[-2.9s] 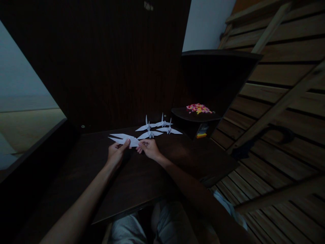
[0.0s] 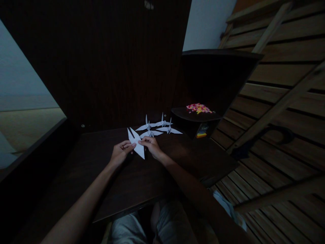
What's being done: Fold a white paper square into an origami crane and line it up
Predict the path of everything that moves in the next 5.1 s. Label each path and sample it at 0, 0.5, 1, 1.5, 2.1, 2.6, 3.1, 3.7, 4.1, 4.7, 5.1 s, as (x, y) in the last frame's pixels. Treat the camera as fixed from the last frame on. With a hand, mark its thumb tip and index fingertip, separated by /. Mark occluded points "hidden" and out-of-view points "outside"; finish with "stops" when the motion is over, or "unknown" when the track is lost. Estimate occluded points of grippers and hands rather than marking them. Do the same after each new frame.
left hand: (138, 145)/(135, 145) (132, 140)/(134, 140) (138, 144)/(135, 142) (135, 142)/(133, 140) (135, 143)/(133, 141) (135, 143)/(134, 142) (133, 142)/(134, 141) (136, 144)/(136, 144) stops

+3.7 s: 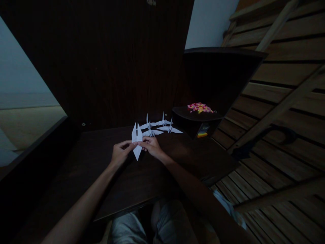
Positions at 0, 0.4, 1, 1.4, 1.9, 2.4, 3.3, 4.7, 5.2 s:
partly folded white paper crane: (137, 142) (136, 143) (136, 142) (137, 141) (130, 137) (127, 138) (127, 139) (134, 144) (135, 142)
left hand: (137, 143)/(136, 143) (135, 143)/(136, 143) (135, 142)/(135, 142) (137, 143)/(137, 143) (134, 141)/(132, 141) (132, 138)/(130, 138) (132, 139)/(129, 138) (137, 143)/(137, 142) (135, 139)/(136, 142)
right hand: (137, 143)/(141, 145) (137, 143)/(140, 148) (137, 142)/(140, 147) (139, 139)/(142, 146) (134, 146)/(137, 150) (132, 149)/(136, 152) (133, 149)/(136, 152) (138, 142)/(140, 147) (139, 140)/(141, 146)

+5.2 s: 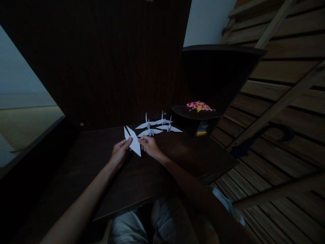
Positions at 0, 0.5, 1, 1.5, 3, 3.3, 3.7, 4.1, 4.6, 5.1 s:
partly folded white paper crane: (134, 141) (135, 135) (137, 137) (135, 143) (137, 140) (137, 143) (136, 144) (136, 146) (137, 148) (138, 149)
left hand: (133, 138)/(134, 141) (135, 141)/(132, 138) (135, 142)/(134, 142) (135, 142)/(134, 145) (139, 147)/(139, 140) (136, 142)/(131, 134) (140, 148)/(139, 141) (139, 149)/(141, 143) (140, 151)/(142, 145) (141, 153)/(143, 147)
right hand: (138, 140)/(140, 145) (140, 137)/(141, 142) (140, 137)/(141, 141) (136, 142)/(140, 146) (137, 139)/(139, 140) (138, 138)/(139, 140) (142, 135)/(141, 141) (142, 136)/(141, 140) (142, 137)/(141, 139) (144, 137)/(144, 137)

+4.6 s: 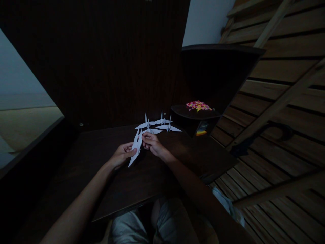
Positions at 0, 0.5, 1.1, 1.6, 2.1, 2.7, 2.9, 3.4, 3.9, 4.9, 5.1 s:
partly folded white paper crane: (136, 148) (137, 149) (136, 148) (133, 151) (132, 150) (131, 147) (130, 146) (129, 145) (128, 146) (130, 151) (130, 151)
left hand: (139, 151)/(142, 145) (141, 153)/(143, 147) (140, 150)/(140, 146) (141, 150)/(140, 150) (140, 147)/(139, 147) (139, 145)/(137, 145) (137, 144)/(135, 143) (135, 143)/(135, 142) (135, 142)/(133, 139) (136, 143)/(134, 145) (136, 143)/(134, 143)
right hand: (141, 138)/(141, 139) (144, 137)/(143, 137) (145, 141)/(146, 137) (141, 145)/(143, 142) (139, 144)/(141, 141) (138, 142)/(138, 141) (137, 141)/(136, 141) (137, 141)/(137, 141) (136, 141)/(137, 142) (135, 144)/(138, 146) (136, 143)/(137, 145)

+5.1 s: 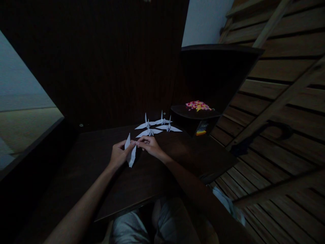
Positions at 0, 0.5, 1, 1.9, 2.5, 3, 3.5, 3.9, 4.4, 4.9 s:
partly folded white paper crane: (131, 151) (131, 152) (130, 153) (128, 150) (128, 144) (129, 145) (129, 146) (130, 149) stops

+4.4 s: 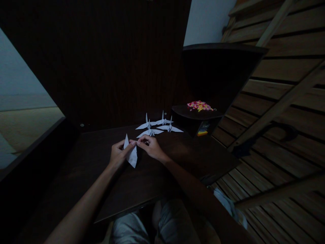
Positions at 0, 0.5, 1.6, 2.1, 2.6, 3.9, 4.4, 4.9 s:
partly folded white paper crane: (131, 152) (130, 151) (133, 143) (131, 143) (132, 143) (134, 146) (134, 145) (129, 147)

